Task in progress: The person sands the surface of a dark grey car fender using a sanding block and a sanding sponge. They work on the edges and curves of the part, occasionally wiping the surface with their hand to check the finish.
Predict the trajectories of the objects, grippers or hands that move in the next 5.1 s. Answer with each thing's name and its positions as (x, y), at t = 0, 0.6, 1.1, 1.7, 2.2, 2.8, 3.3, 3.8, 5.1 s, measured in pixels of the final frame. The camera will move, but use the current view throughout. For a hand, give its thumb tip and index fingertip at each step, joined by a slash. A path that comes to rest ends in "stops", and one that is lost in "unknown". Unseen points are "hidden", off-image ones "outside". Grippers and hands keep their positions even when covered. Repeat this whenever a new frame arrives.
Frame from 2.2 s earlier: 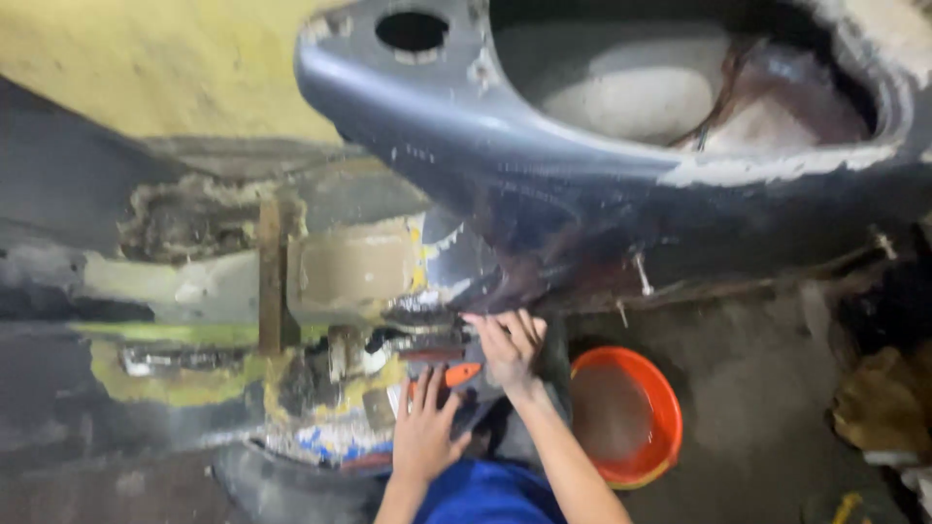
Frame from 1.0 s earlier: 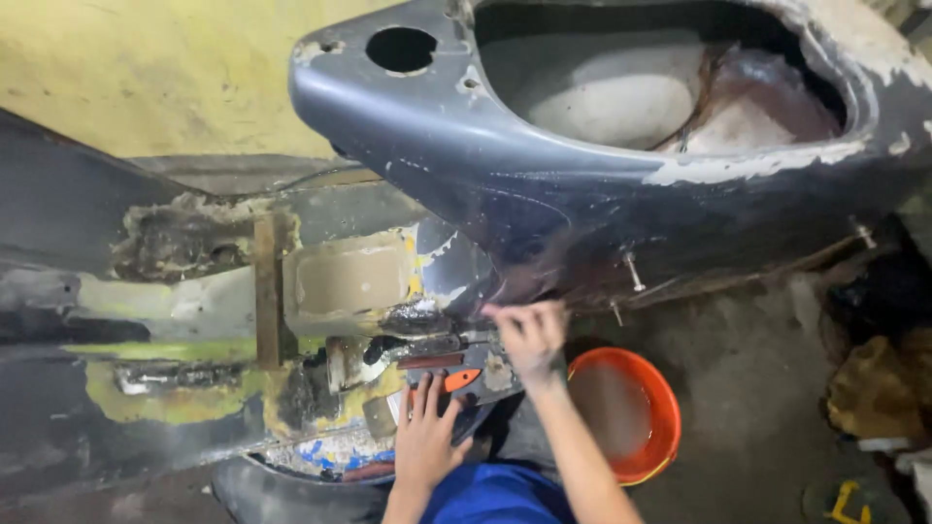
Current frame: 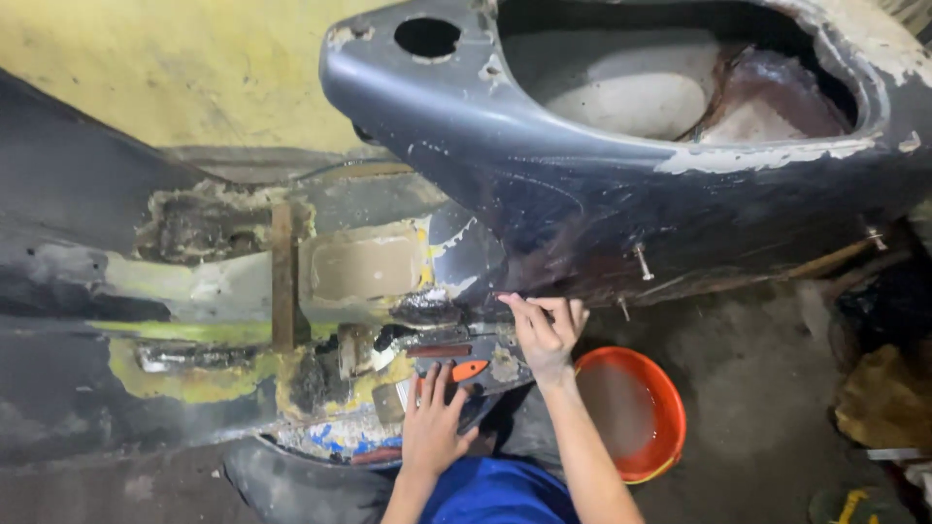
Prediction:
thin reddish sanding sponge: (505, 297) (514, 271) (546, 273) (567, 272) (553, 253) hidden hidden hidden hidden
left hand: (476, 432)/(466, 393) (488, 362)/(472, 336) (523, 276)/(513, 271) (541, 279)/(538, 270) (557, 246)/(571, 249) (560, 184)/(564, 154) (409, 95)/(374, 40) (394, 59)/outside (508, 84)/(442, 40)
right hand: (504, 294)/(509, 302) (517, 269)/(537, 272) (541, 273)/(576, 267) (551, 271)/(591, 267) (714, 267)/(722, 245) (746, 117)/(725, 140) (746, 119)/(726, 146) (742, 119)/(727, 146) (744, 119)/(719, 147)

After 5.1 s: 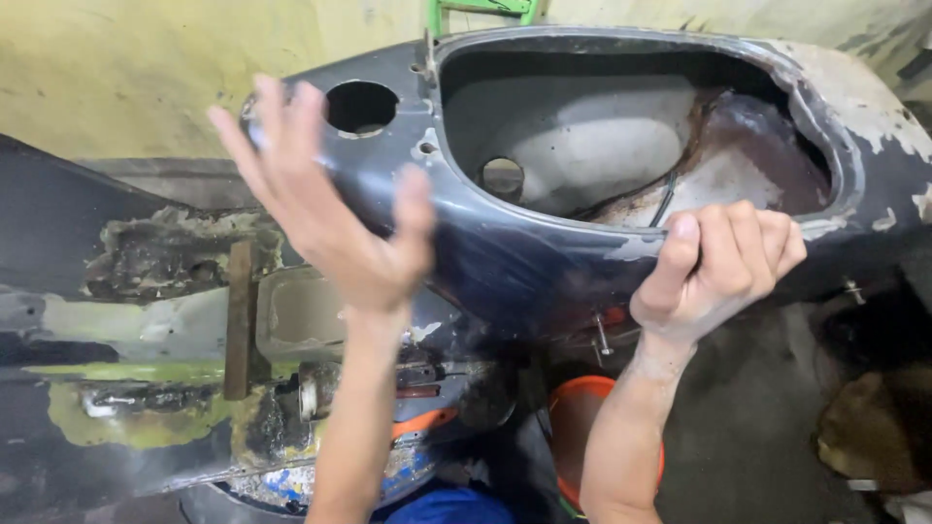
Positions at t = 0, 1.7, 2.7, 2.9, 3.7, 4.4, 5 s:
left hand: (431, 188)/(360, 134) (337, 222)/(214, 72) (358, 223)/(226, 88) (536, 316)/(458, 171) (645, 373)/(644, 266) (643, 356)/(649, 262) (499, 306)/(402, 199)

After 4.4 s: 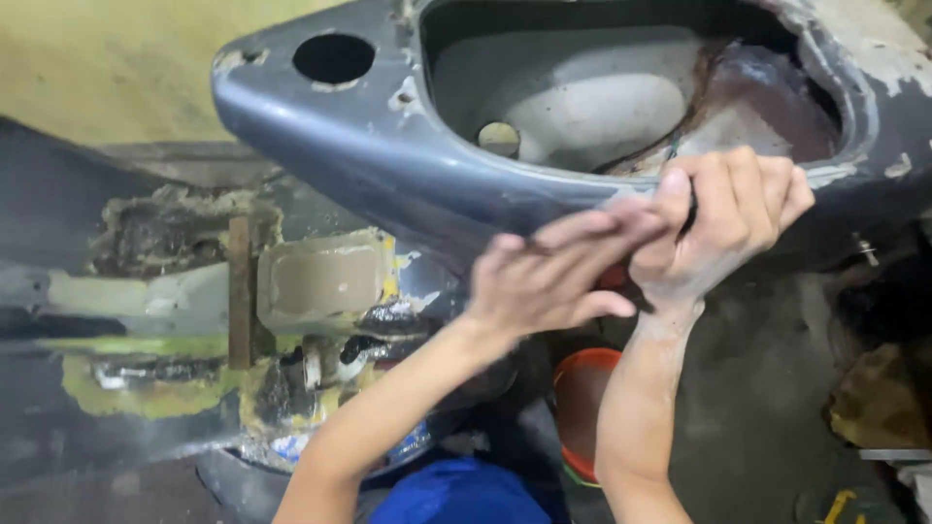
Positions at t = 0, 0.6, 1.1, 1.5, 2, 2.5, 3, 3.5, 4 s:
left hand: (630, 312)/(630, 213) (474, 267)/(361, 160) (284, 146)/(150, 55) (605, 286)/(608, 213) (568, 278)/(555, 193) (304, 168)/(192, 54) (570, 277)/(555, 182) (149, 103)/outside (278, 153)/(231, 43)

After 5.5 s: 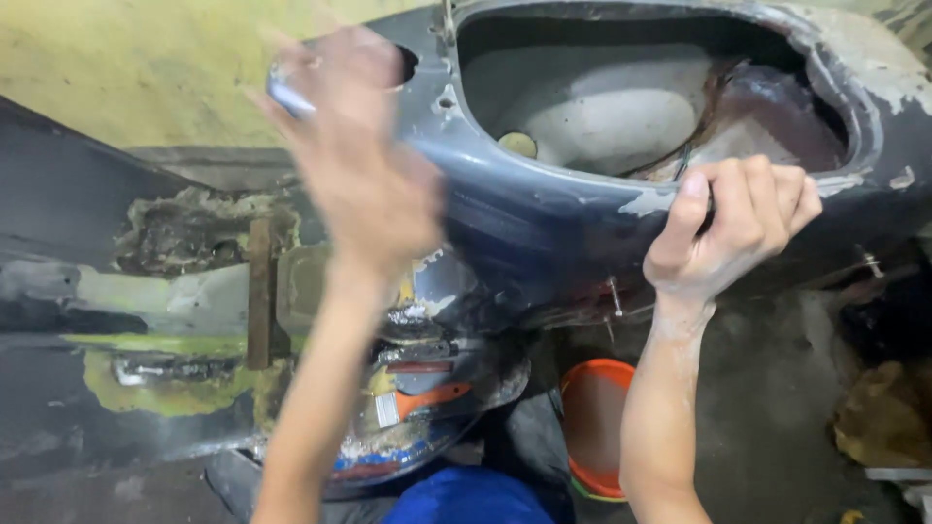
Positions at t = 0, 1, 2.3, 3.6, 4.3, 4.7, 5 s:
left hand: (423, 155)/(388, 57) (289, 104)/(243, 20) (551, 264)/(487, 140) (614, 260)/(655, 219) (400, 177)/(316, 68) (506, 219)/(474, 133) (628, 266)/(681, 224)

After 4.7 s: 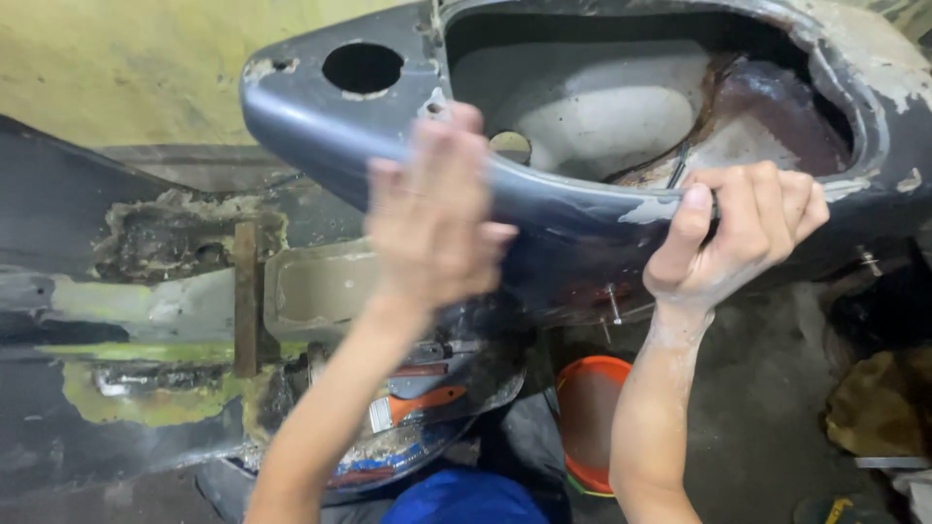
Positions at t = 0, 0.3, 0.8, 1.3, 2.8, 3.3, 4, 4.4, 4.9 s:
left hand: (499, 225)/(464, 135) (626, 272)/(682, 229) (358, 159)/(253, 53) (646, 293)/(669, 245) (537, 249)/(434, 138) (629, 278)/(626, 194) (341, 155)/(265, 58) (680, 332)/(681, 249) (397, 156)/(300, 58)

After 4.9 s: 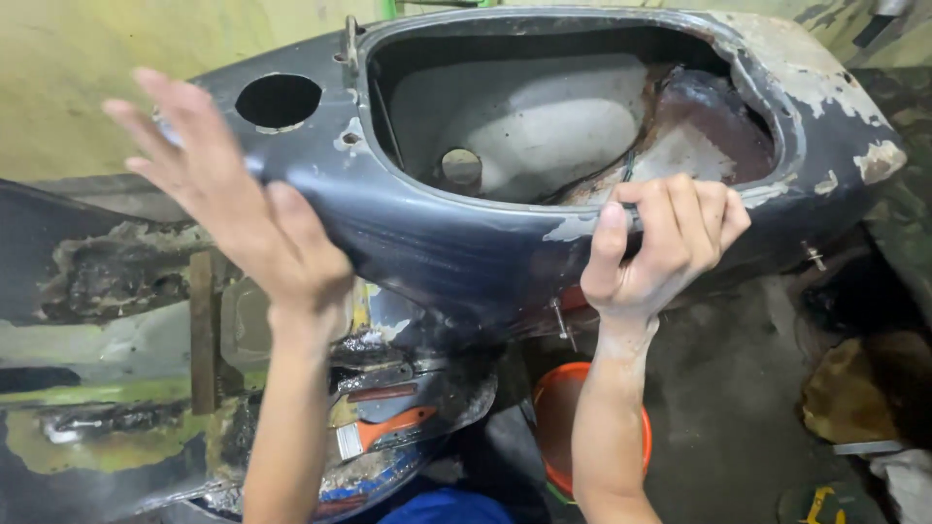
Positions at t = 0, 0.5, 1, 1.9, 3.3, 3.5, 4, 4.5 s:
left hand: (310, 183)/(201, 88) (307, 210)/(213, 149) (480, 242)/(424, 160) (533, 285)/(501, 231) (479, 322)/(494, 301) (475, 357)/(487, 335) (389, 429)/(393, 387) (370, 407)/(362, 388)
right hand: (621, 210)/(616, 212) (626, 209)/(622, 211) (629, 211)/(623, 218) (623, 215)/(622, 211) (653, 369)/(626, 327) (520, 414)/(511, 389) (430, 428)/(423, 417) (452, 337)/(442, 345)

